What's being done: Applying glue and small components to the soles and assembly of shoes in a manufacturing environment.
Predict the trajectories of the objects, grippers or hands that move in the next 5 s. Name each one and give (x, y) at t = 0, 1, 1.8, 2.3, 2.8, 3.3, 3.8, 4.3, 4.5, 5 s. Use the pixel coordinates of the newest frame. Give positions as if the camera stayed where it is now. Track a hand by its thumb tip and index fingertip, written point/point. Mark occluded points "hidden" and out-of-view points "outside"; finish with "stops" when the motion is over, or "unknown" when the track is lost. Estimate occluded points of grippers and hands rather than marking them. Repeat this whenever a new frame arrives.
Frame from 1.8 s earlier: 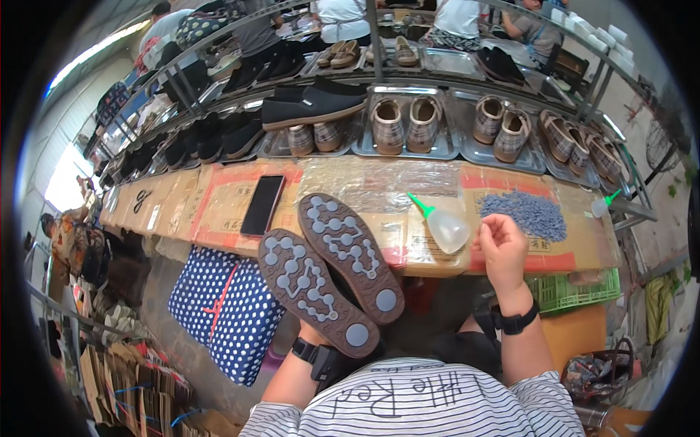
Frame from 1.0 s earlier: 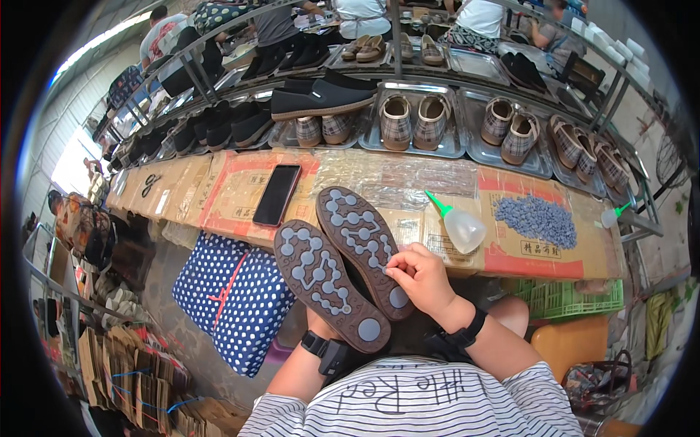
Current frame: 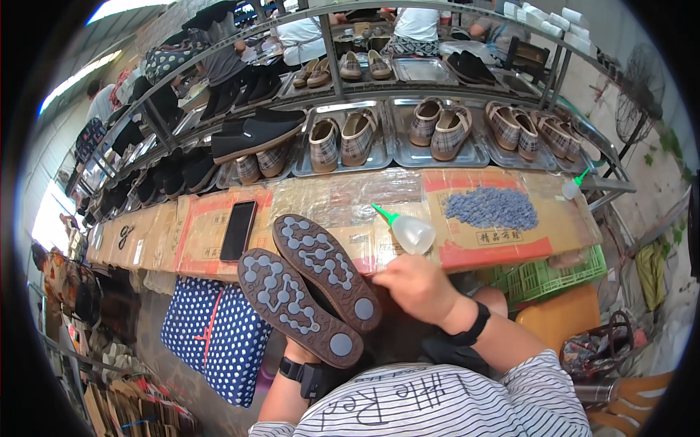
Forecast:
pair of black slip-on shoes with brown and blue soles: (312, 287) (315, 290) (317, 291) (321, 291) (323, 292) stops
right hand: (391, 285)/(383, 279) (409, 242)/(408, 239) (331, 327)/(329, 321) (359, 337)/(337, 330) (360, 337)/(343, 331) (361, 337)/(341, 333) (361, 335)/(344, 331) (368, 336)/(345, 330) (382, 311)/(370, 299) (386, 304)/(372, 289)

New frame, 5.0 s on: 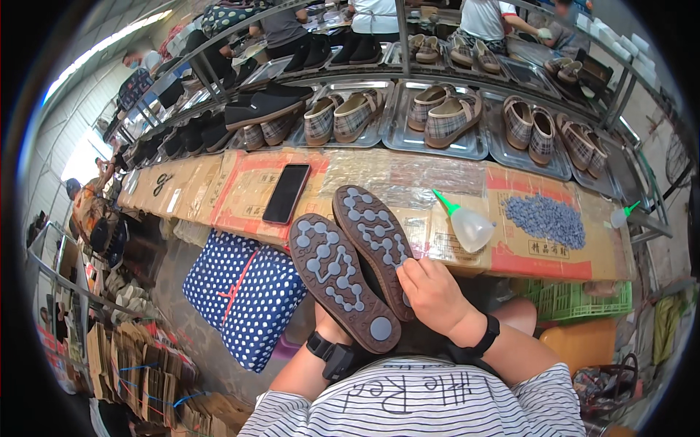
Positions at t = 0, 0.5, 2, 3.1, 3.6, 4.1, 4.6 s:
pair of black slip-on shoes with brown and blue soles: (355, 268) (361, 264) (432, 101) stops
large clear glue bottle with green nozzle: (468, 226) (468, 226) (468, 226) (477, 237) (482, 318) (473, 310) (484, 311)
left hand: (348, 273)/(356, 262) (352, 266)/(361, 255) (392, 205)/(402, 198) (380, 219)/(382, 215) (418, 299)/(417, 301) (431, 287)/(431, 290) (437, 286)/(436, 289)
right hand: (413, 288)/(403, 271) (441, 285)/(449, 281) (501, 247)/(504, 234) (471, 256)/(497, 226) (476, 336)/(492, 308) (467, 327)/(484, 299) (484, 326)/(495, 305)

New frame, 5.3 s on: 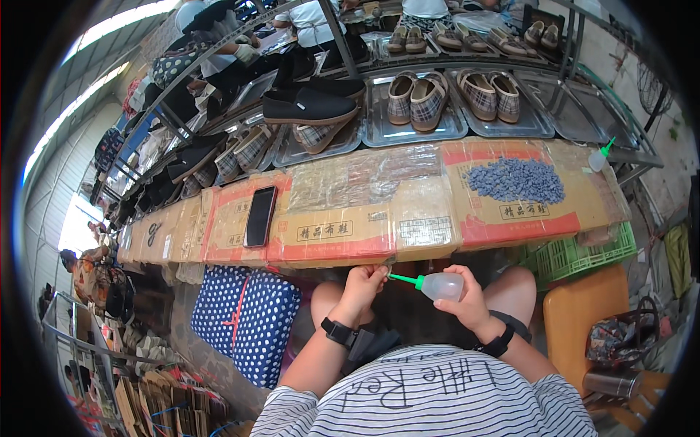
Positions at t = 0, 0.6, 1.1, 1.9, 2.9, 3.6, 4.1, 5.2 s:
large clear glue bottle with green nozzle: (440, 286) (469, 284) (475, 284) (484, 284) (506, 245) (481, 186) (497, 185) (501, 175)
left hand: (387, 268)/(388, 273) (385, 272)/(389, 278) (402, 279)/(400, 273) (402, 268)/(400, 268) (425, 280)/(418, 284) (401, 217)/(408, 223) (389, 184)/(382, 191) (391, 178)/(382, 190)
right hand: (436, 304)/(445, 272) (469, 303)/(475, 267) (470, 307)/(483, 272) (481, 300)/(492, 275) (497, 265)/(515, 233) (479, 199)/(496, 172) (498, 200)/(510, 169) (504, 192)/(516, 161)

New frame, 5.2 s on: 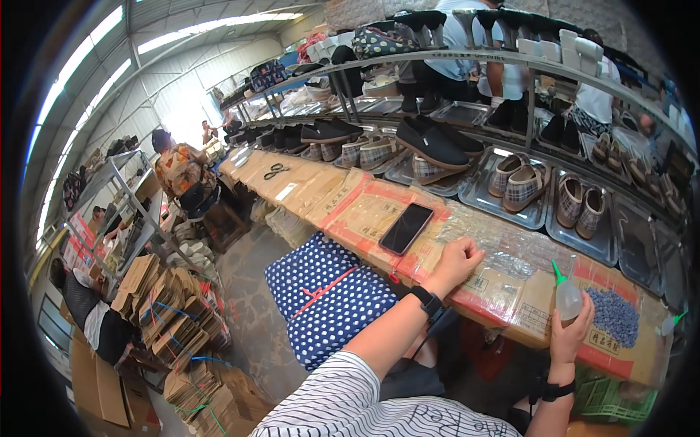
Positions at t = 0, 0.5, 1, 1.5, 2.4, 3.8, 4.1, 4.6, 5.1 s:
left hand: (484, 251)/(472, 257) (481, 249)/(466, 260) (475, 249)/(463, 259) (472, 246)/(458, 258) (474, 248)/(460, 259) (567, 343)/(567, 343) (560, 343)/(560, 344) (558, 339)/(557, 344) (561, 344)/(556, 330)
right hand: (562, 314)/(586, 292) (588, 316)/(594, 311) (589, 314)/(586, 314) (604, 317)/(596, 315) (603, 316)/(596, 314) (564, 353)/(567, 341) (562, 354)/(567, 341) (564, 352)/(567, 341) (570, 352)/(569, 340)

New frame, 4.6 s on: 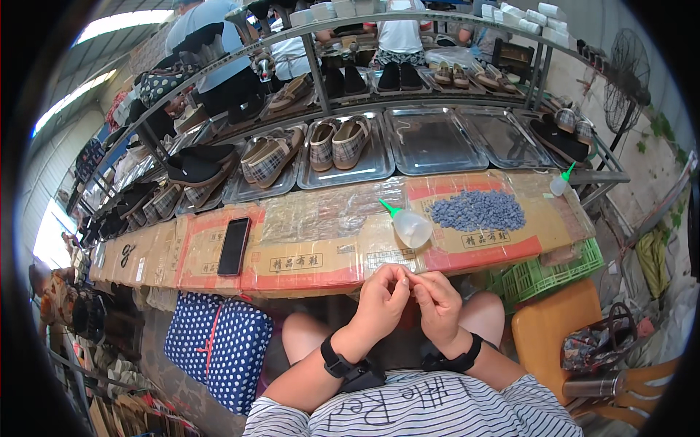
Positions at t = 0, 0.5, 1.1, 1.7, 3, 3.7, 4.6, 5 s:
left hand: (404, 276)/(407, 279) (408, 280)/(392, 271) (413, 281)/(401, 271) (410, 281)/(397, 271) (416, 281)/(397, 262) stops
right hand: (416, 285)/(412, 275) (425, 281)/(416, 271) (424, 281)/(412, 276) (430, 278)/(418, 272) (427, 282)/(420, 273) (432, 278)/(423, 271) stops

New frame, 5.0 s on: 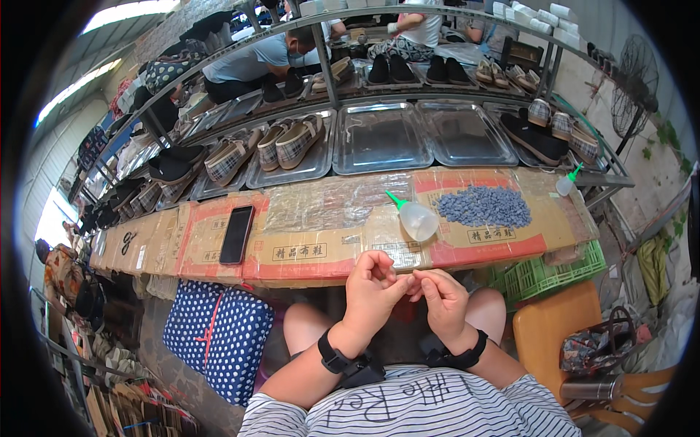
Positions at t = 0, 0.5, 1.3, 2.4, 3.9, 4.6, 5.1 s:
left hand: (409, 277)/(390, 263) (411, 277)/(392, 263) (415, 277)/(392, 262) (411, 276)/(393, 267) (413, 277)/(410, 271) stops
right hand: (424, 279)/(415, 272) (423, 280)/(416, 272) (423, 281)/(417, 272) (429, 273)/(414, 270) (413, 294)/(413, 263) stops

